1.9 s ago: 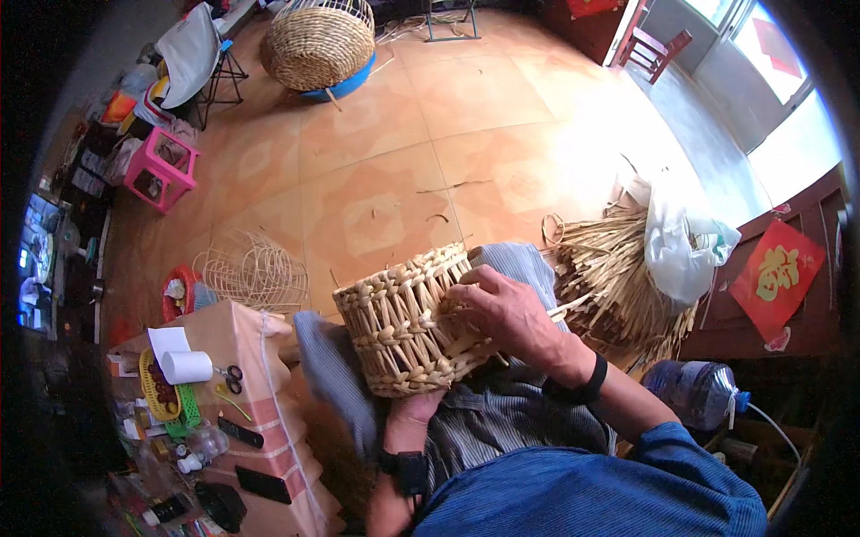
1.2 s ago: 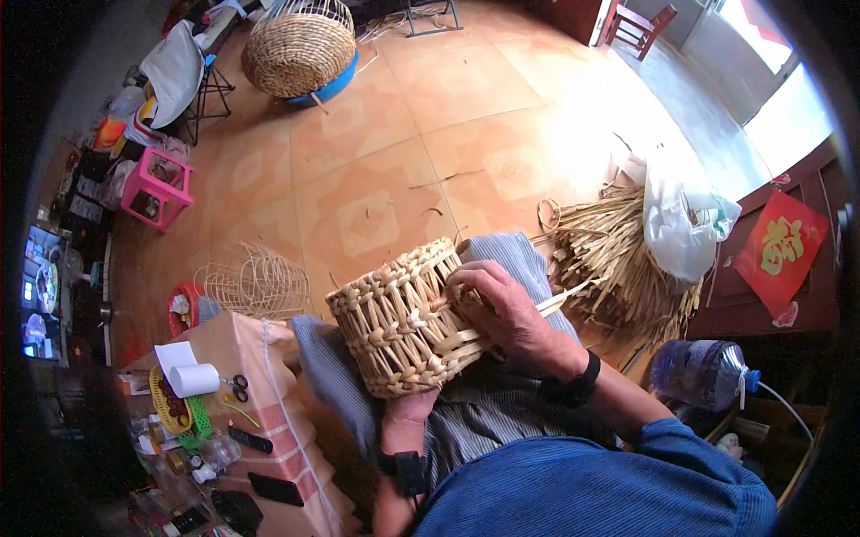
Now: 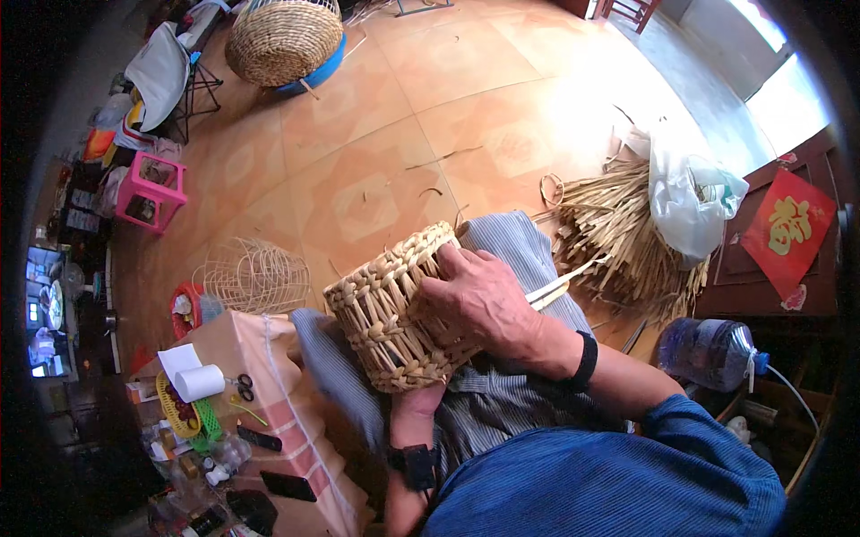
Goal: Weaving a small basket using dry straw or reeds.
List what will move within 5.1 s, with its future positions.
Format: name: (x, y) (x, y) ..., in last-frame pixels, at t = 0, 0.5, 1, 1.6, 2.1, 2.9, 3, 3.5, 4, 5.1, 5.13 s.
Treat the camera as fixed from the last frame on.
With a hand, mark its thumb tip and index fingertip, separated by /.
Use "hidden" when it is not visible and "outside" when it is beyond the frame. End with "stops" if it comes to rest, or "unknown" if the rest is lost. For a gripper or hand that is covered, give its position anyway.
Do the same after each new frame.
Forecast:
long flat straw strand: (540, 293) (539, 290) (488, 315) (542, 294) (544, 295) (549, 292) (547, 293) (573, 311) (563, 313) (522, 331) (522, 330)
left hand: (430, 346)/(424, 311) (451, 352)/(424, 318) (450, 351)/(420, 317) (449, 352)/(423, 316) (449, 355)/(426, 320) (448, 352)/(425, 318) (444, 354)/(421, 321) (433, 361)/(428, 338) (431, 359)/(422, 334) (432, 354)/(419, 328) (433, 354)/(420, 327)
right hand: (440, 306)/(433, 289) (453, 317)/(432, 293) (485, 292)/(483, 283) (463, 331)/(440, 297) (461, 331)/(439, 306) (469, 291)/(456, 273) (468, 290)/(454, 274) (483, 351)/(482, 328) (474, 355)/(483, 340) (481, 375)/(463, 355) (480, 373)/(462, 354)

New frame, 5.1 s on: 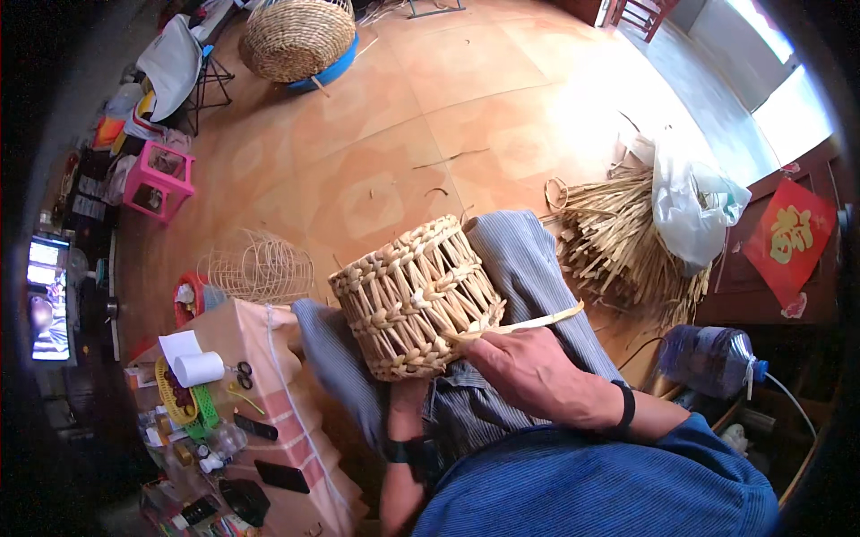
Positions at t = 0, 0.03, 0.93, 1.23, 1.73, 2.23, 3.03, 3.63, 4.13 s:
small woven straw basket: (415, 298) (415, 297) (422, 300) (421, 296) (429, 288) (430, 294) (413, 299) (417, 302) (418, 307)
long flat straw strand: (524, 324) (524, 323) hidden hidden hidden (516, 304) (513, 315) (577, 323) (572, 324)
left hand: (435, 348)/(424, 321) (436, 348)/(424, 321) (450, 351)/(434, 323) (477, 328)/(450, 308) (465, 329)/(462, 306) (450, 368)/(449, 333) (438, 341)/(425, 316) (433, 376)/(412, 337) (457, 379)/(434, 338)
right hand: (482, 366)/(465, 345) (482, 364)/(464, 344) (479, 333)/(474, 325) (473, 323)/(475, 319) (477, 311)/(480, 310) (581, 297)/(583, 298) (539, 308)/(537, 271) (504, 364)/(507, 354) (491, 372)/(497, 353)

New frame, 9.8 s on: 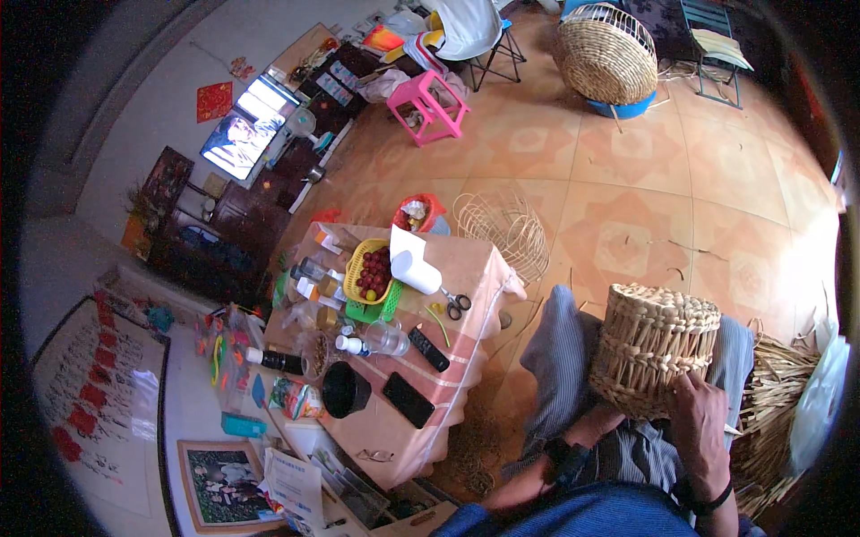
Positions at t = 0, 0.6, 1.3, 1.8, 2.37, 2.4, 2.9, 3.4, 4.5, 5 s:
small woven straw basket: (654, 349) (652, 351) (656, 347) (656, 346) (637, 347) (642, 350) (635, 357) (636, 351) (622, 348) (633, 352)
long flat straw strand: (731, 430) (731, 431) (731, 432) (732, 429) (730, 426) (731, 429) (731, 429) (693, 430) (724, 450) (687, 410)
right hand: (678, 392)/(682, 391) (677, 403)/(683, 402) (674, 413)/(681, 398) (672, 416)/(676, 389) (671, 415)/(674, 391) (672, 415)/(674, 391) (672, 426)/(679, 412) (767, 439)/(776, 423) (663, 453)/(673, 445) (686, 429)/(702, 409)

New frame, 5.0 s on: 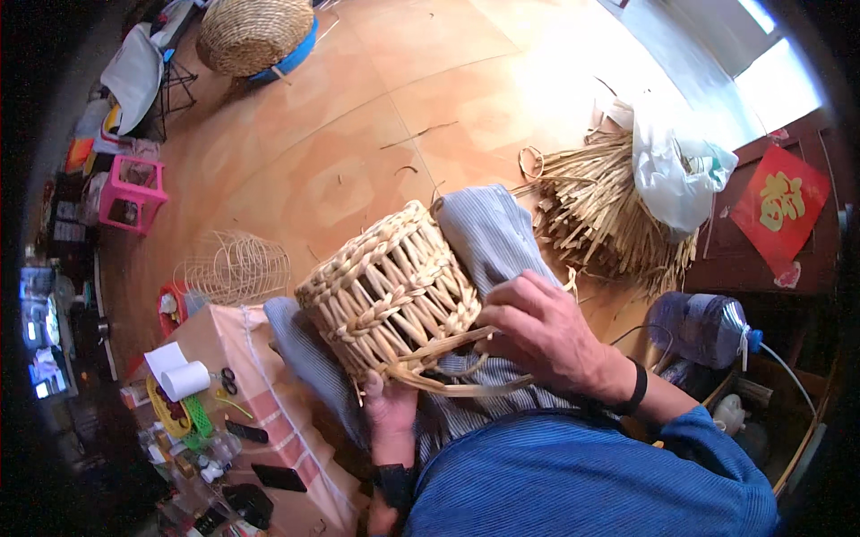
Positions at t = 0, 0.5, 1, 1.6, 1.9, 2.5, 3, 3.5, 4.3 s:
small woven straw basket: (388, 295) (394, 296) (387, 297) (391, 294) (406, 280) (415, 270) (408, 281) (405, 281) (412, 274)
long flat straw strand: (464, 338) (504, 317) (540, 306) (528, 315) (544, 304) (551, 294) hidden hidden (559, 284)
left hand: (365, 374)/(370, 340) (400, 368)/(386, 325) (411, 360)/(395, 316) (447, 350)/(428, 324) (456, 332)/(450, 311) (439, 318)/(445, 298) (431, 327)/(449, 303) (428, 329)/(442, 306) (425, 336)/(434, 312)
right hand: (481, 354)/(482, 324) (441, 397)/(450, 383) (437, 330)/(441, 317) (416, 342)/(430, 326) (440, 309)/(432, 297) (460, 314)/(448, 298) (451, 312)/(445, 302) (450, 314)/(454, 300) (456, 301)/(456, 284)

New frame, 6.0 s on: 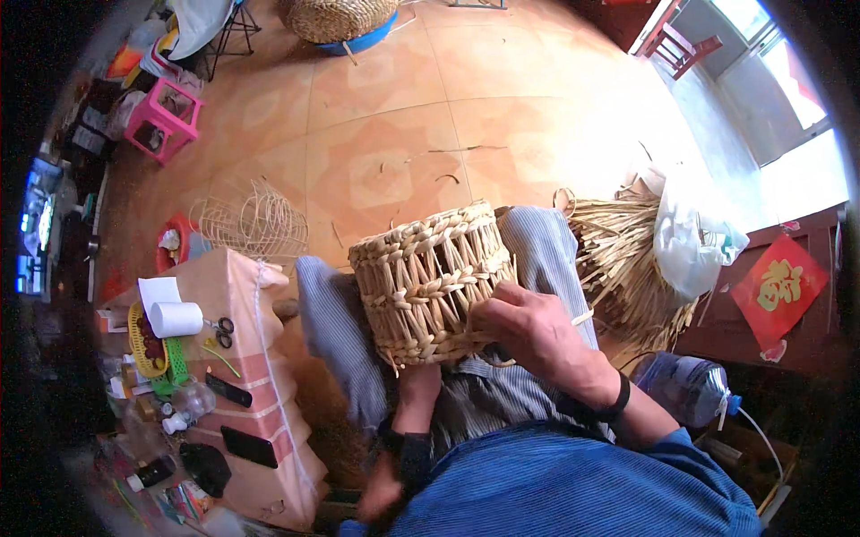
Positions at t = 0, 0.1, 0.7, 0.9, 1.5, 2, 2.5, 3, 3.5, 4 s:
long flat straw strand: (582, 318) (583, 319) (581, 319) (583, 316) (588, 307) (535, 293) (541, 290) (577, 276) hidden hidden
left hand: (451, 337)/(438, 303) (455, 341)/(442, 306) (462, 327)/(438, 287) (445, 330)/(421, 287) (423, 345)/(416, 305) (467, 369)/(467, 346) (468, 358)/(452, 336) (478, 398)/(483, 391) (466, 339)/(451, 309) (481, 325)/(472, 299)
right hand: (488, 334)/(478, 316) (486, 332)/(475, 313) (470, 329)/(467, 313) (472, 345)/(480, 332) (712, 277)/(718, 276) (571, 306)/(579, 280) (490, 355)/(503, 338) (485, 313)/(490, 302) (500, 319)/(516, 309) (491, 292)/(498, 283)

